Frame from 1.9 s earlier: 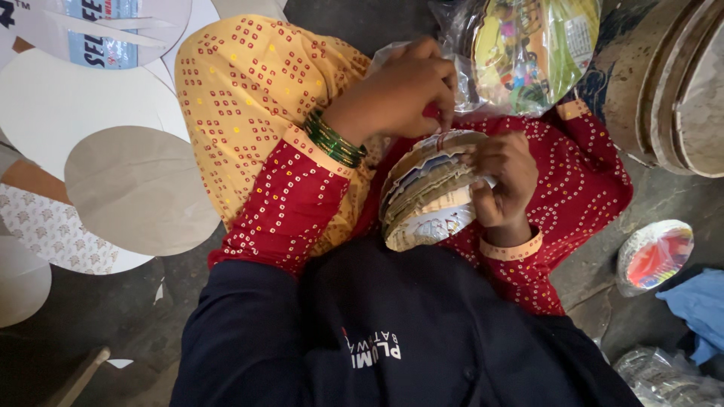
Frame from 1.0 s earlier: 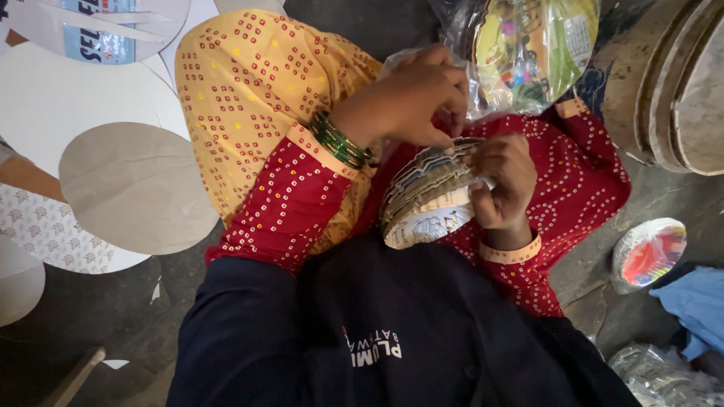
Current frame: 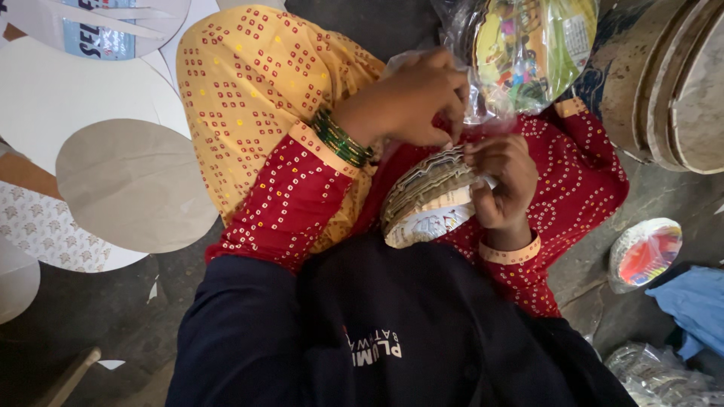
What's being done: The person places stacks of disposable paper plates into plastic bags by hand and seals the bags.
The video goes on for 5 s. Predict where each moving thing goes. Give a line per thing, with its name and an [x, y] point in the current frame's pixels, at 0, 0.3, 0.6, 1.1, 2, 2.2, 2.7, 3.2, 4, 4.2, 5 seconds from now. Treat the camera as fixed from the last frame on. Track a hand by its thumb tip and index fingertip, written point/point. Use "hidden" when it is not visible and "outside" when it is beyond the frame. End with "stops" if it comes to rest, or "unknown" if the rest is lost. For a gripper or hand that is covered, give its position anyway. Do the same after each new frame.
clear plastic bag: [447, 79] [445, 80] [436, 80] [452, 6] [434, 105] [426, 87] [417, 84] [420, 25] outside outside [456, 40]
left hand: [443, 150]/[448, 135] [454, 157]/[443, 135] [454, 164]/[445, 132] [424, 31]/[427, 19] [436, 58]/[446, 15] outside [407, 28]/[394, 28] outside outside [426, 18]/outside [451, 51]/[452, 43]
right hand: [474, 177]/[475, 171] [473, 176]/[475, 168] [463, 168]/[485, 123] [472, 166]/[468, 139] [470, 174]/[470, 139] [473, 169]/[478, 136] [475, 167]/[475, 136] [480, 171]/[481, 139] [473, 171]/[470, 137] [468, 176]/[465, 139] [462, 172]/[463, 130]

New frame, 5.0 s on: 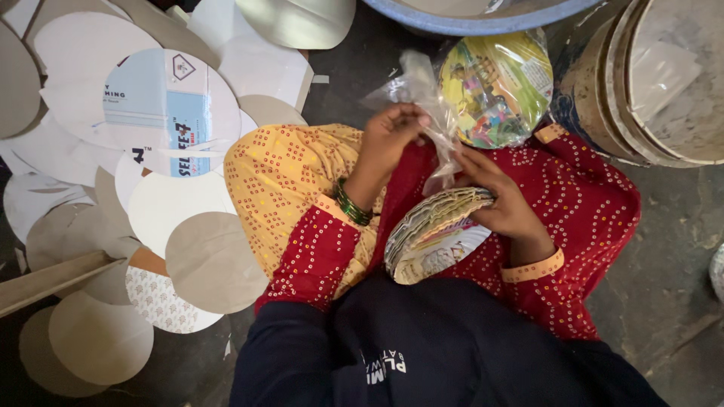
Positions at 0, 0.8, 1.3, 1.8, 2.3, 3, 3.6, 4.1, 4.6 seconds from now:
stack of paper plates with pink Englishville print: [438, 234] [510, 246] [571, 253] [551, 240] [483, 250] [481, 247] [436, 212] [447, 195] [461, 180]
clear plastic bag: [424, 113] [490, 118] [476, 112] [464, 96] [455, 101] [456, 108] [377, 75] [425, 92] [423, 92]
left hand: [425, 121]/[425, 115] [438, 132]/[442, 127] [448, 159]/[425, 84] [460, 154]/[466, 137] [460, 148]/[455, 146] [448, 133]/[442, 124] [447, 127]/[420, 133] [411, 135]/[416, 127] [417, 133]/[405, 131]
right hand: [466, 210]/[452, 176] [527, 154]/[516, 122] [537, 162]/[527, 121] [546, 169]/[539, 119] [512, 177]/[495, 135] [490, 194]/[468, 159] [458, 190]/[460, 162] [477, 171]/[486, 136] [494, 162]/[518, 121]

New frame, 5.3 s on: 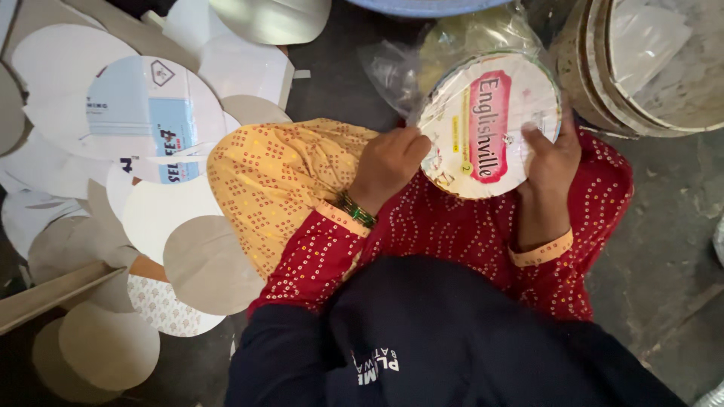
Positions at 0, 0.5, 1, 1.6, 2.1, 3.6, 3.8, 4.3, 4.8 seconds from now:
stack of paper plates with pink Englishville print: [486, 124] [505, 113] [502, 100] [408, 125] [374, 97] [437, 145] [439, 154] [435, 148] [440, 174]
clear plastic bag: [452, 79] [486, 114] [521, 98] [402, 99] [367, 79] [436, 142] [438, 149] [435, 143] [440, 174]
left hand: [420, 140]/[417, 144] [470, 207]/[482, 193] [400, 132]/[399, 140] [441, 136]/[424, 88] [379, 101]/[352, 58] [437, 135]/[439, 136] [443, 146]/[439, 145] [418, 114]/[421, 116] [457, 174]/[473, 137]
right hand: [523, 128]/[552, 87] [546, 129]/[570, 92] [644, 100]/[669, 77] [413, 141]/[409, 114] [394, 130]/[396, 92] [425, 146]/[425, 125] [452, 129]/[447, 119] [510, 125]/[472, 131] [430, 168]/[404, 124]

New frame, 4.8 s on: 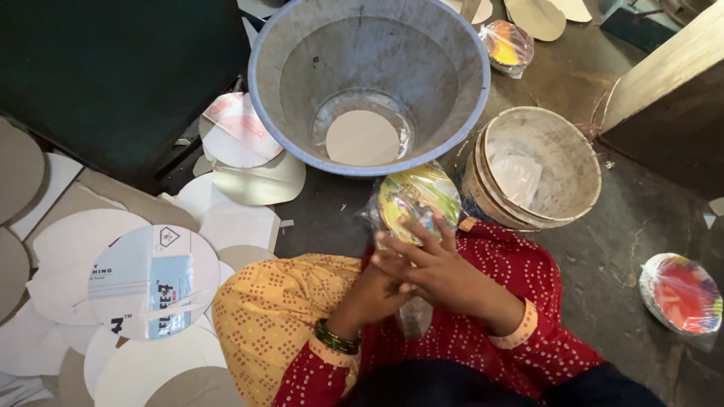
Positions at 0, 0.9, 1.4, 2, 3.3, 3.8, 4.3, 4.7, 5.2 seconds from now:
left hand: [421, 285]/[424, 258] [414, 285]/[420, 285] [421, 280]/[425, 275] [416, 286]/[419, 276] [406, 303]/[401, 302] [407, 292]/[397, 287] [412, 298]/[404, 290] [412, 299]/[406, 294] [422, 318]/[420, 310]
right hand: [401, 287]/[374, 256] [431, 267]/[433, 266] [432, 290]/[433, 285] [430, 269]/[422, 261] [444, 265]/[445, 265] [430, 278]/[421, 273] [414, 303]/[414, 301] [419, 293]/[420, 290] [424, 306]/[417, 300]

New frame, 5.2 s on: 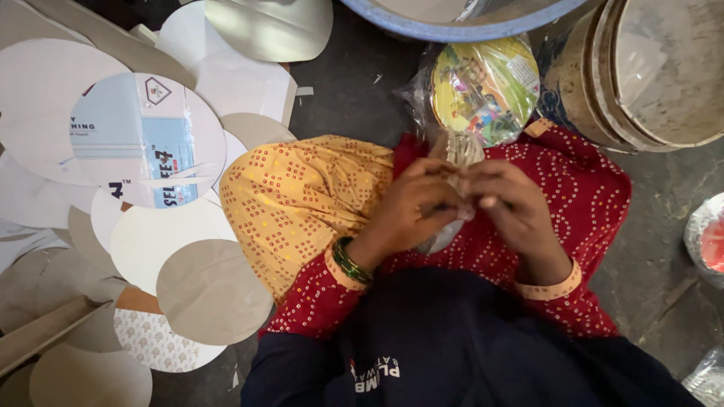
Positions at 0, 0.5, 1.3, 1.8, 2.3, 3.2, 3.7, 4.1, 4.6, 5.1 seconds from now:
stack of paper plates with pink Englishville print: [451, 190] [447, 185] [455, 185] [447, 201] [434, 209] [489, 111] [491, 90] stops
clear plastic bag: [451, 190] [447, 185] [455, 185] [447, 201] [435, 209] [489, 111] [489, 91] stops
left hand: [464, 218]/[465, 209] [451, 199]/[448, 189] [454, 207]/[450, 201] [439, 190]/[444, 176] [432, 180]/[433, 178] [465, 161]/[479, 158] [453, 124]/[459, 59] outside outside outside
right hand: [471, 205]/[466, 198] [466, 194]/[464, 193] [468, 199]/[465, 174] [456, 187]/[451, 168] [449, 176]/[444, 167] [650, 135]/[656, 137] [647, 79]/[647, 85] [654, 65]/[667, 66] [627, 54]/[634, 42] [636, 94]/[630, 84]

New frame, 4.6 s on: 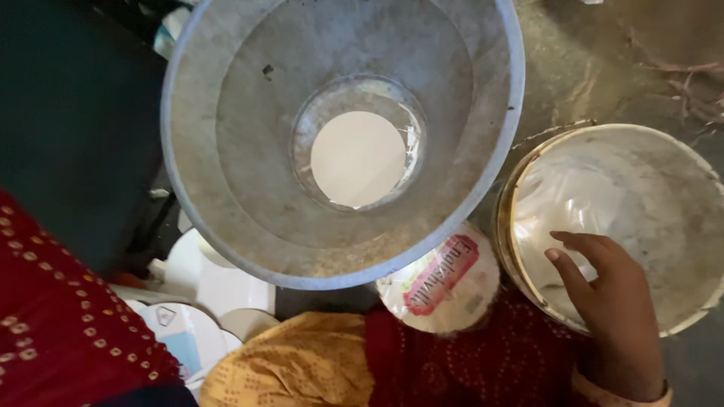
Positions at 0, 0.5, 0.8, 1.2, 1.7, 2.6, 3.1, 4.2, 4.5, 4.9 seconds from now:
stack of paper plates with orange and white Selfee-7 print: hidden [186, 126] [391, 379] outside outside outside outside outside outside outside
clear plastic bag: hidden hidden [565, 235] [649, 353] [469, 375] [264, 369] [276, 349] [298, 325] [308, 319] [309, 316]
left hand: [276, 96]/[265, 88] [198, 244]/[207, 246] outside outside [395, 380]/[387, 362] [183, 371]/[166, 380] [375, 364]/[372, 349] [378, 363]/[379, 353] [374, 361]/[379, 352] [373, 364]/[377, 357]
right hand: [550, 249]/[557, 229] [586, 266]/[577, 255] [629, 246]/[623, 233] outside outside [458, 358]/[454, 336] outside [396, 403]/[391, 389] [398, 388]/[393, 380] [399, 384]/[389, 367]

